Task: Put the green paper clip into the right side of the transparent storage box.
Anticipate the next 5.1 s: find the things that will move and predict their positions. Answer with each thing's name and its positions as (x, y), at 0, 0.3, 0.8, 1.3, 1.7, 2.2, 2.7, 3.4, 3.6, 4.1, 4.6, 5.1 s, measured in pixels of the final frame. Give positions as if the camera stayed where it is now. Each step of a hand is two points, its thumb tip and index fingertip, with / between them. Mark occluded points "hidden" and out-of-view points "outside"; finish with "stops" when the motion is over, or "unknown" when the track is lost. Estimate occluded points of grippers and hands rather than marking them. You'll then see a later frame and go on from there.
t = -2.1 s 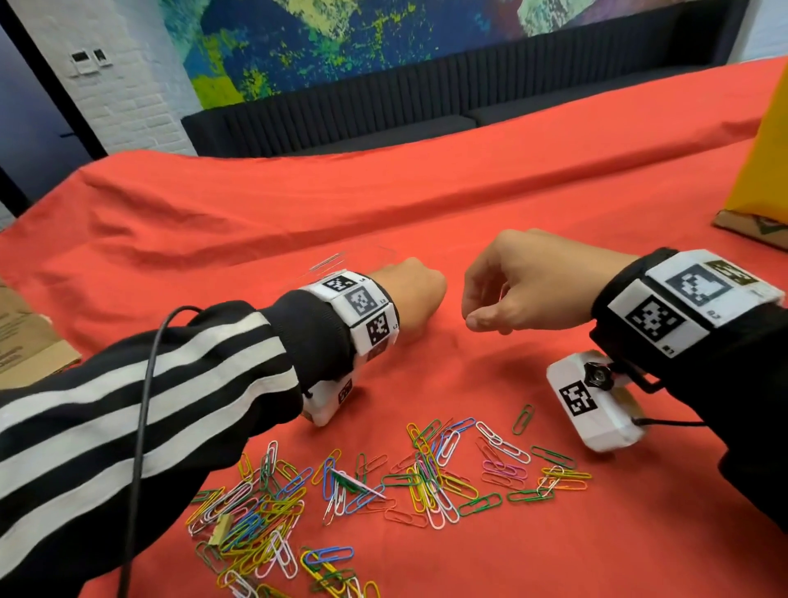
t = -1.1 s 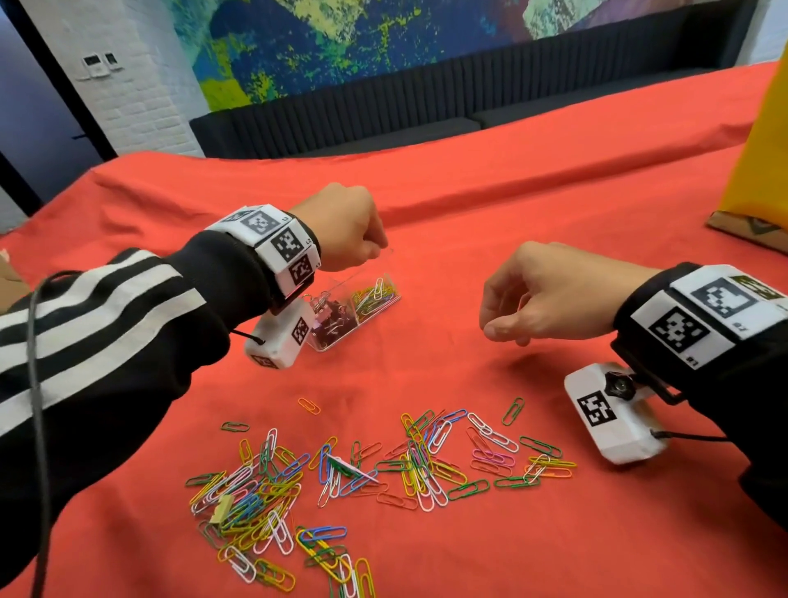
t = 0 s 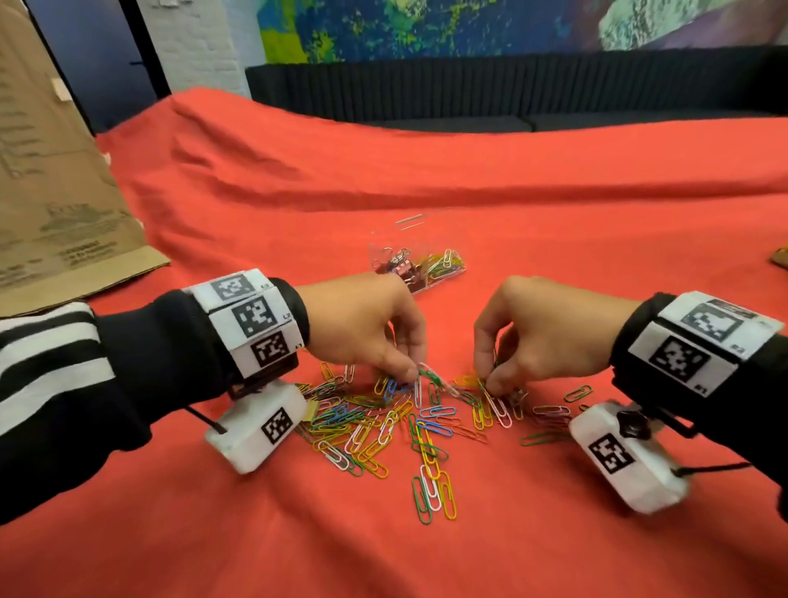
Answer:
transparent storage box: (419, 259) (419, 259) (419, 259) (419, 259) (419, 259) (432, 273) (449, 292) (454, 282) stops
tangled bunch of colored paper clips: (416, 380) (420, 309) (449, 208) (435, 219) hidden hidden hidden hidden hidden hidden hidden hidden
bunch of green and yellow paper clips: (492, 392) (502, 358) (515, 350) (526, 346) (530, 339) (513, 242) (463, 268) hidden hidden hidden hidden hidden
bunch of yellow and red paper clips: hidden hidden hidden hidden hidden hidden hidden hidden hidden (468, 380) (492, 243) hidden
small bunch of mixed paper clips: hidden hidden hidden hidden hidden (603, 430) (603, 430) (603, 430) (603, 430) (572, 398) (570, 379) (578, 312)
left hand: (417, 375)/(417, 367) (434, 297)/(434, 291) (452, 194)/(453, 193) (445, 200)/(446, 202) (483, 207)/(448, 202) (427, 289)/(432, 254) (442, 311)/(460, 262) (474, 413)/(475, 341) (464, 449)/(489, 362) (468, 387)/(467, 374) (493, 250)/(491, 240) (479, 257)/(506, 258)
right hand: (487, 387)/(481, 378) (495, 355)/(489, 344) (511, 349)/(506, 338) (519, 347)/(515, 334) (523, 338)/(520, 327) (511, 238)/(508, 226) (476, 261)/(460, 265) (503, 310)/(507, 317) (557, 440)/(509, 372) (583, 399)/(570, 396) (576, 387)/(570, 377) (577, 304)/(571, 302)

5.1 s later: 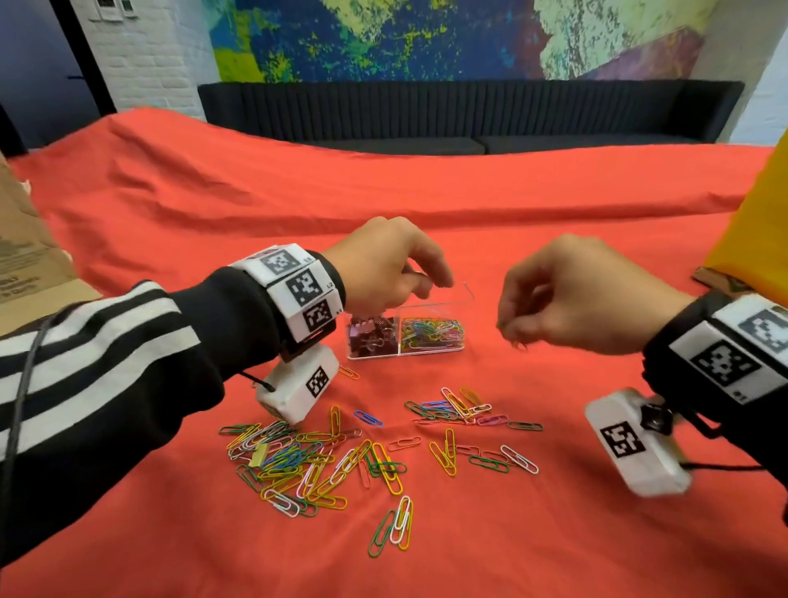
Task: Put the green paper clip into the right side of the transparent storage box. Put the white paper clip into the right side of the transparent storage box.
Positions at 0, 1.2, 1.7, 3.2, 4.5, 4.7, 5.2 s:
yellow binder clip: (259, 455) hidden (342, 380) (381, 305) stops
bunch of mixed paper clips: (451, 408) hidden hidden (440, 407) (507, 389) (489, 292) (434, 270)
left hand: (425, 288)/(450, 289) (290, 453)/(296, 413) (322, 380)/(359, 366) (306, 406)/(302, 407) (426, 294)/(434, 273) (420, 300)/(395, 284) (328, 480)/(342, 416)
right hand: (516, 335)/(509, 334) (407, 411)/(404, 410) (375, 394)/(370, 376) (433, 446)/(398, 396) (477, 378)/(461, 377) (471, 279)/(463, 273) (422, 252)/(417, 246)

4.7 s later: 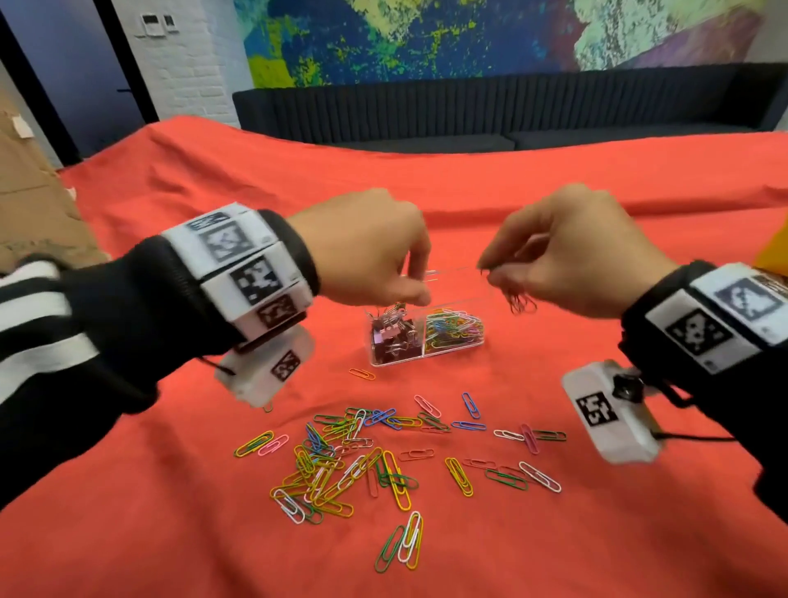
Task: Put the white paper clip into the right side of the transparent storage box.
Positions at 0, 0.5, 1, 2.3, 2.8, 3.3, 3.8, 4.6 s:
bunch of mixed paper clips: (512, 293) (455, 270) hidden hidden hidden hidden hidden hidden
bunch of yellow and green paper clips: (326, 441) (337, 433) (366, 354) hidden hidden hidden hidden hidden
bunch of blue, green and pink paper clips: hidden hidden hidden (494, 385) (440, 275) hidden hidden hidden
bunch of white, green and yellow paper clips: hidden hidden hidden hidden (372, 432) (312, 389) (295, 408) (378, 362)
left hand: (438, 300)/(414, 284) (343, 482)/(358, 417) (380, 379)/(384, 368) (429, 428)/(411, 382) (366, 450)/(368, 427) (317, 391)/(314, 389) (309, 439)/(313, 401) (379, 367)/(373, 349)
right hand: (493, 279)/(484, 273) (442, 252)/(437, 245) (464, 257)/(467, 248) (512, 390)/(494, 388) (455, 277)/(437, 273) (435, 263)/(426, 259) (388, 390)/(357, 389) (442, 432)/(366, 427)

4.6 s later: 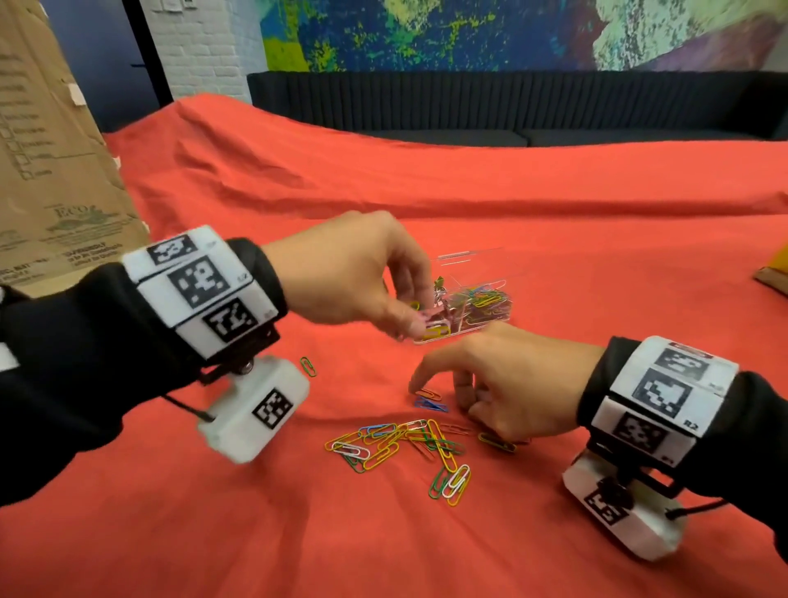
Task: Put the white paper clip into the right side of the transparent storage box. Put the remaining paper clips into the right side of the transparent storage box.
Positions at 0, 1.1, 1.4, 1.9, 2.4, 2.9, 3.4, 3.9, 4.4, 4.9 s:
bunch of yellow paper clips: (496, 441) (496, 441) (489, 427) (498, 389) (488, 252) hidden hidden hidden hidden hidden
bunch of mostly yellow paper clips: hidden (436, 446) (436, 446) (436, 446) (436, 446) (438, 445) (446, 432) (464, 432) (442, 406) (446, 305)
white paper clip: (593, 475) (593, 475) (593, 475) (593, 475) (593, 475) (593, 475) (582, 474) (565, 451) (576, 397) hidden
pink paper clip: hidden hidden hidden (494, 417) (494, 417) (494, 417) (536, 436) (538, 440) (555, 444) (555, 444)
left hand: (430, 332)/(426, 316) (492, 247)/(479, 251) (386, 459)/(392, 397) (398, 437)/(401, 424) (409, 408)/(424, 395) (447, 489)/(475, 420) (442, 429)/(432, 412) (489, 502)/(494, 413) (456, 416)/(471, 409) (463, 323)/(472, 310)
right hand: (481, 397)/(408, 391) (490, 402)/(465, 385) (488, 439)/(463, 411) (504, 396)/(494, 397) (497, 258)/(488, 247) (525, 341)/(494, 327) (576, 452)/(533, 443) (563, 460)/(513, 434) (581, 414)/(561, 413) (490, 266)/(483, 259)

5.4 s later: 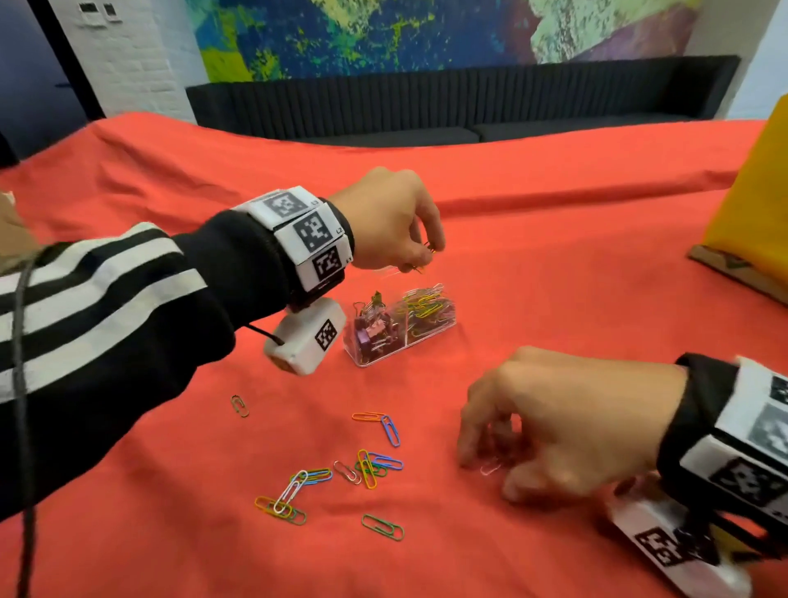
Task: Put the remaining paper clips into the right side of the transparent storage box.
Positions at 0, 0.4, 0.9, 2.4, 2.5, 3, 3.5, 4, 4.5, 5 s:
bunch of mostly yellow paper clips: (421, 259) (430, 289) hidden hidden hidden hidden hidden hidden hidden hidden
pink paper clip: (494, 465) (480, 370) (466, 277) hidden hidden hidden hidden hidden hidden hidden
bunch of yellow, blue and orange paper clips: (373, 465) (373, 465) (373, 465) (364, 450) (376, 450) (382, 467) (433, 271) hidden hidden hidden
left hand: (426, 254)/(439, 251) (435, 280)/(443, 257) (419, 246)/(433, 249) (223, 410)/(232, 411) (228, 405)/(235, 408) (224, 408)/(221, 413) (204, 415)/(224, 408) (201, 411)/(223, 414) (186, 433)/(199, 433) (323, 437)/(341, 437)
right hand: (503, 494)/(458, 462) (527, 466)/(483, 472) (482, 276)/(462, 280) (378, 469)/(353, 464) (375, 462)/(358, 463) (401, 458)/(380, 471) (436, 259)/(425, 258) (441, 257)/(431, 254) (447, 422)/(417, 437) (385, 457)/(339, 459)

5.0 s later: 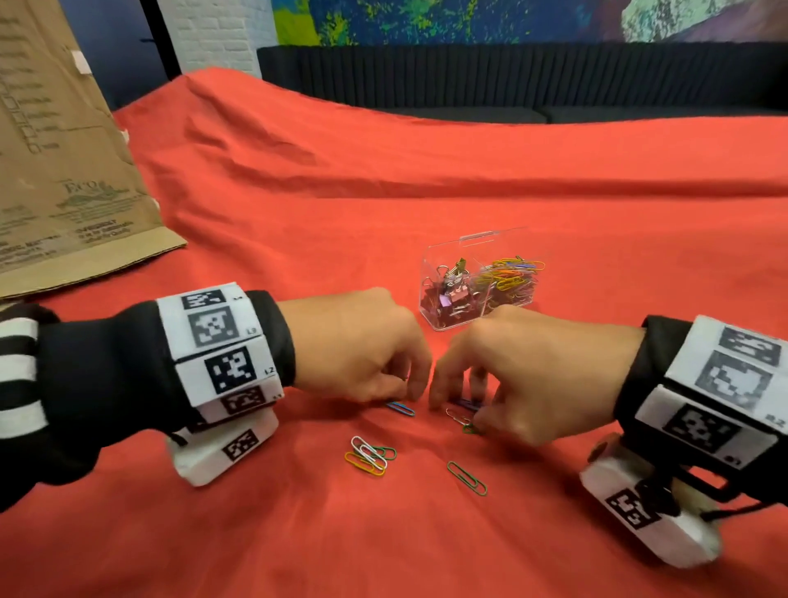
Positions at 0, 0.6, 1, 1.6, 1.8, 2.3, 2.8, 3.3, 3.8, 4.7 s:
transparent storage box: (479, 281) (479, 281) (479, 281) (479, 281) (479, 281) (479, 281) (479, 281) (479, 281) (479, 281) (432, 324)
small bunch of blue, white and green paper clips: (464, 415) (489, 395) hidden hidden hidden hidden hidden hidden hidden hidden
small bunch of blue and green paper clips: (399, 407) (405, 399) (437, 327) hidden hidden hidden hidden hidden hidden hidden
bunch of white, yellow and green paper clips: (368, 456) (368, 456) (368, 456) (368, 456) (368, 456) (379, 462) (399, 445) (512, 253) hidden hidden
green paper clip: (467, 478) (467, 478) (467, 478) (467, 478) (467, 478) (521, 402) (565, 339) (602, 286) hidden hidden
left hand: (407, 388)/(424, 391) (402, 407)/(413, 396) (428, 326)/(445, 328) (507, 245)/(532, 238) (506, 244)/(513, 237) (374, 471)/(383, 439) (395, 451)/(385, 449) (503, 250)/(487, 259) (506, 232)/(489, 231) (390, 339)/(390, 303)
right hand: (473, 414)/(425, 409) (496, 404)/(468, 411) (526, 233)/(515, 229) (557, 299)/(560, 297) (555, 311)/(554, 312) (467, 488)/(473, 468) (477, 484)/(450, 473) (584, 282)/(586, 269) (519, 234)/(516, 223) (480, 344)/(478, 297)

